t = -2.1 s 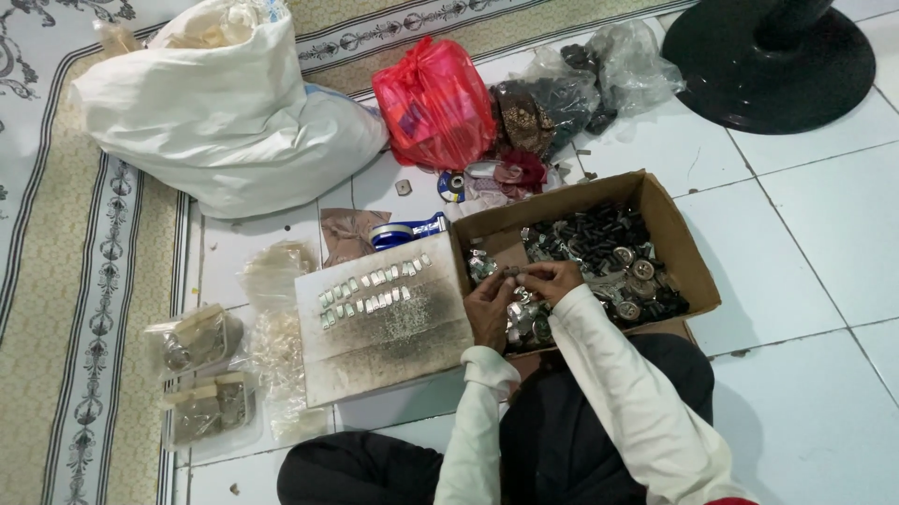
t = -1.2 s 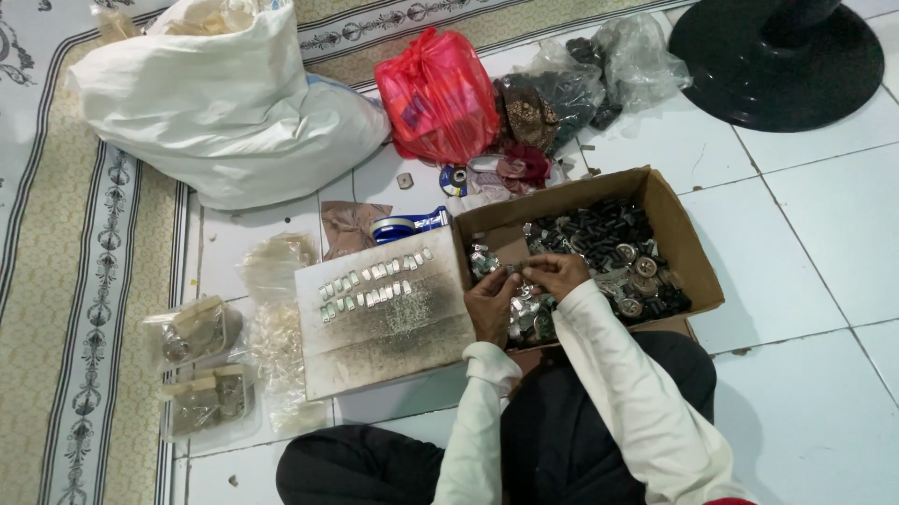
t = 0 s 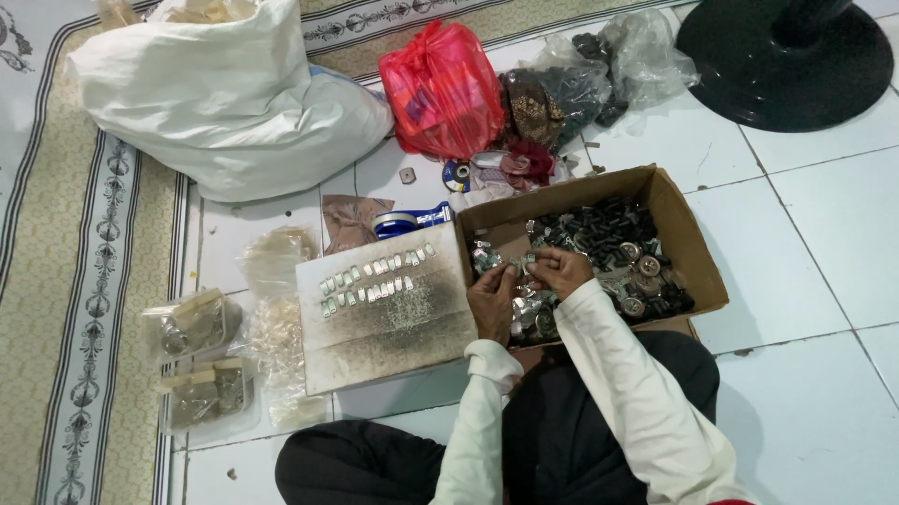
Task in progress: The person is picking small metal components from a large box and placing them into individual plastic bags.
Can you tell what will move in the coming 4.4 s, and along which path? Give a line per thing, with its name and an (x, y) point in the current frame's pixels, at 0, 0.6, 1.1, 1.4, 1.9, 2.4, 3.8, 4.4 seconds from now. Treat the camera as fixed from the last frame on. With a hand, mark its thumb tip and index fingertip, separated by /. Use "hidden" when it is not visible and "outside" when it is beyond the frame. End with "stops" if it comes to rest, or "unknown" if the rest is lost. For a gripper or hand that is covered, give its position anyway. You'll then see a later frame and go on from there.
small silver metal clip: (527, 261) (535, 255) (522, 254) (446, 270) (425, 263) (428, 253) stops
small silver metal clip: (508, 267) (499, 273) (478, 281) (417, 286) (410, 280) (419, 277) stops
left hand: (514, 267)/(510, 262) (524, 275)/(492, 263) (481, 282)/(479, 279) (419, 287)/(413, 288) (413, 284)/(407, 283) (413, 291)/(408, 287) (445, 293)/(441, 285) (492, 295)/(483, 284)
right hand: (527, 266)/(529, 254) (533, 259)/(536, 249) (520, 259)/(526, 248) (440, 277)/(434, 268) (422, 277)/(427, 269) (428, 269)/(425, 262) (498, 259)/(500, 254) (504, 274)/(505, 270)

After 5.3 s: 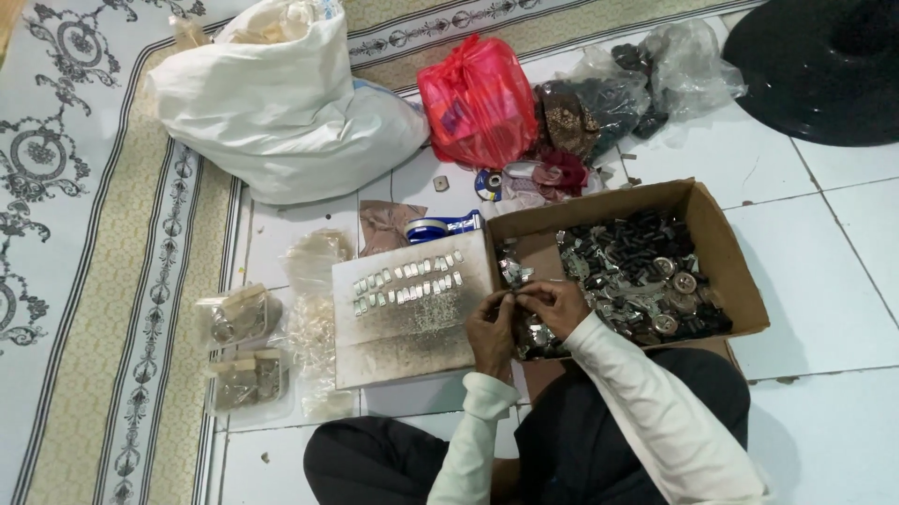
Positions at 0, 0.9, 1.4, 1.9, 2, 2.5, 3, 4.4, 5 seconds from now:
small silver metal clip: (515, 292) (465, 276) stops
small silver metal clip: (507, 293) (455, 304) (376, 330) (364, 323) (363, 322) (366, 319) (359, 326) stops
small silver metal clip: hidden hidden (413, 307) (367, 317) (364, 317) (367, 318) stops
left hand: (512, 293)/(512, 291) (456, 307)/(457, 301) (376, 336)/(372, 331) (361, 325)/(359, 322) (360, 326)/(357, 323) (361, 326)/(359, 321) (405, 326)/(401, 318) (538, 282)/(539, 276) (543, 285)/(527, 271)
right hand: (518, 293)/(518, 288) (471, 275)/(471, 273) (416, 315)/(409, 304) (368, 318)/(369, 311) (366, 316)/(369, 305) (369, 328)/(366, 311) (496, 263)/(493, 253) (547, 281)/(549, 277) (547, 283)/(547, 277)

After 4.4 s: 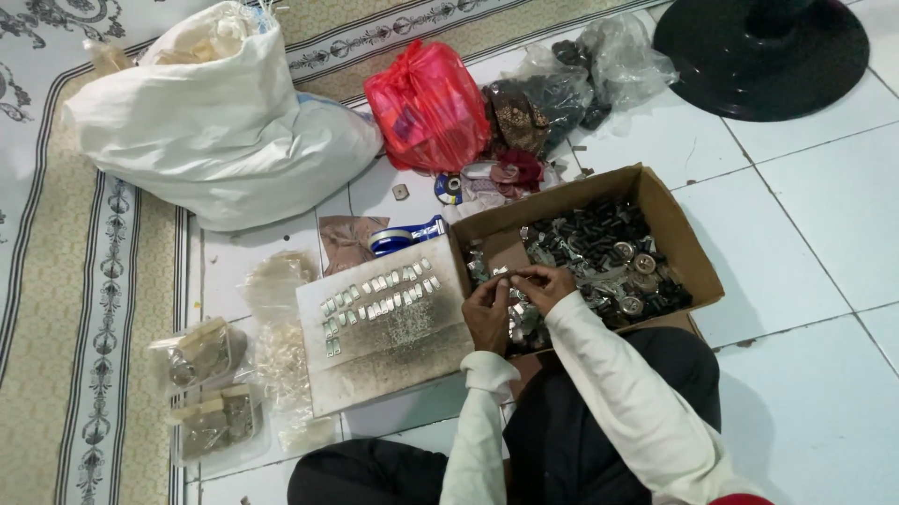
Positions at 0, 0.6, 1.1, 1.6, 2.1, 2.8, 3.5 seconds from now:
small silver metal clasp: (506, 274) (506, 272) (509, 273) (507, 273) (513, 262) (422, 331) (413, 334)
left hand: (504, 280)/(505, 274) (510, 281)/(494, 270) (507, 282)/(499, 269) (504, 282)/(500, 274) (495, 282)/(495, 271) (417, 336)/(416, 331) (411, 346)/(403, 337)
right hand: (514, 276)/(516, 272) (514, 278)/(514, 273) (514, 276)/(516, 270) (512, 276)/(515, 270) (519, 272)/(522, 263) (433, 333)/(430, 319) (422, 338)/(421, 324)

